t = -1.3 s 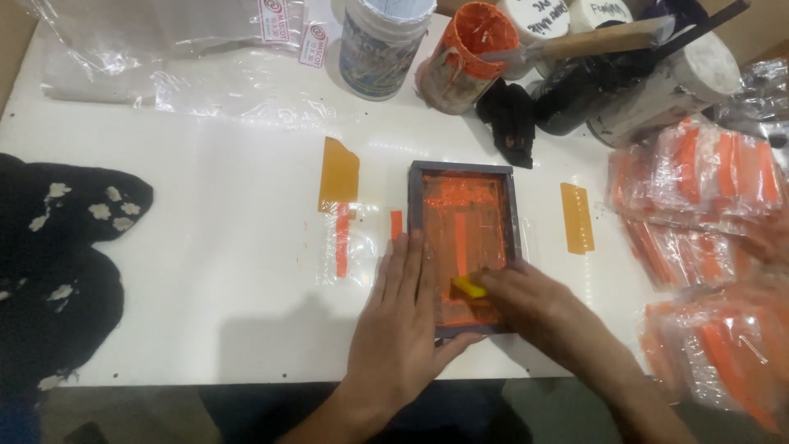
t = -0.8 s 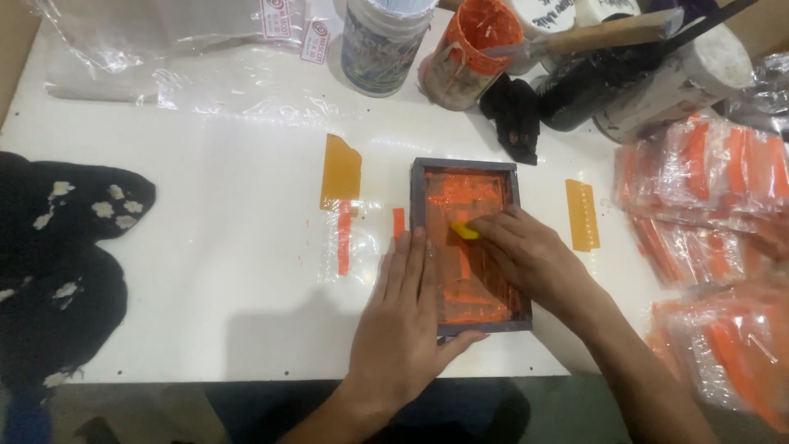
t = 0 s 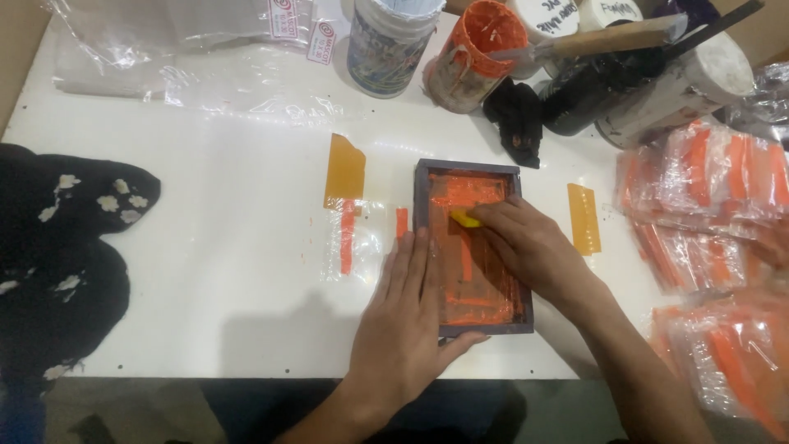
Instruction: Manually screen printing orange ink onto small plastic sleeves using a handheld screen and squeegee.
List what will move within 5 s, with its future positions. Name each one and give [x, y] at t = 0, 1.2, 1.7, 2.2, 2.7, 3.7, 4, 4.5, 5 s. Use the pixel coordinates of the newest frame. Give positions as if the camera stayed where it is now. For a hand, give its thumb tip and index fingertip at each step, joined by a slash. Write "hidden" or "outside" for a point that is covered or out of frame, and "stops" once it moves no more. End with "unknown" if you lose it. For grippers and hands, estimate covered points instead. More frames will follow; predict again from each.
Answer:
yellow squeegee: [465, 218] [484, 309] [462, 225] [479, 262] [453, 282] [492, 273] [470, 211] [492, 270] [474, 180]
right hand: [482, 235]/[469, 215] [498, 335]/[481, 299] [477, 243]/[467, 221] [492, 281]/[475, 255] [460, 308]/[450, 277] [506, 290]/[488, 268] [487, 220]/[474, 208] [508, 282]/[489, 263] [494, 186]/[492, 137]

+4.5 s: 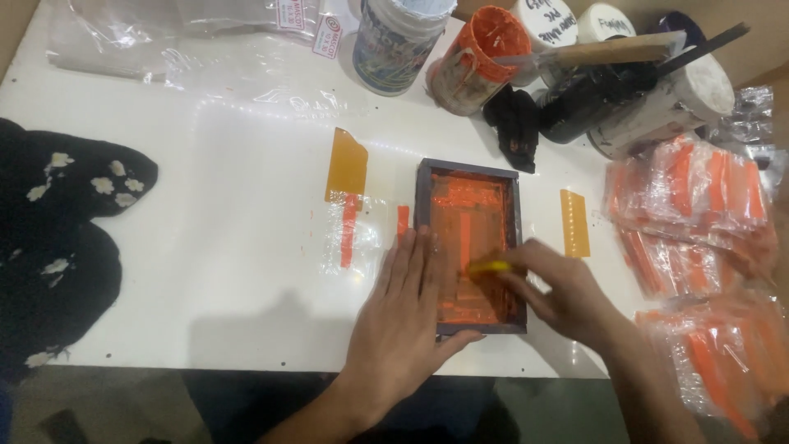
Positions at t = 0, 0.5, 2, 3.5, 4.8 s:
yellow squeegee: [489, 268] [474, 179] [549, 194] [507, 191] [511, 227]
dark-framed printing screen with orange ink: [470, 247] [472, 251] [538, 264] [508, 261] [514, 261]
left hand: [483, 337]/[438, 237] [485, 338]/[438, 237] [464, 339]/[443, 268] [486, 346]/[477, 281] [515, 349]/[478, 262]
right hand: [504, 280]/[487, 261] [494, 186]/[494, 137] [582, 298]/[590, 286] [549, 290]/[551, 269] [536, 237]/[532, 222]

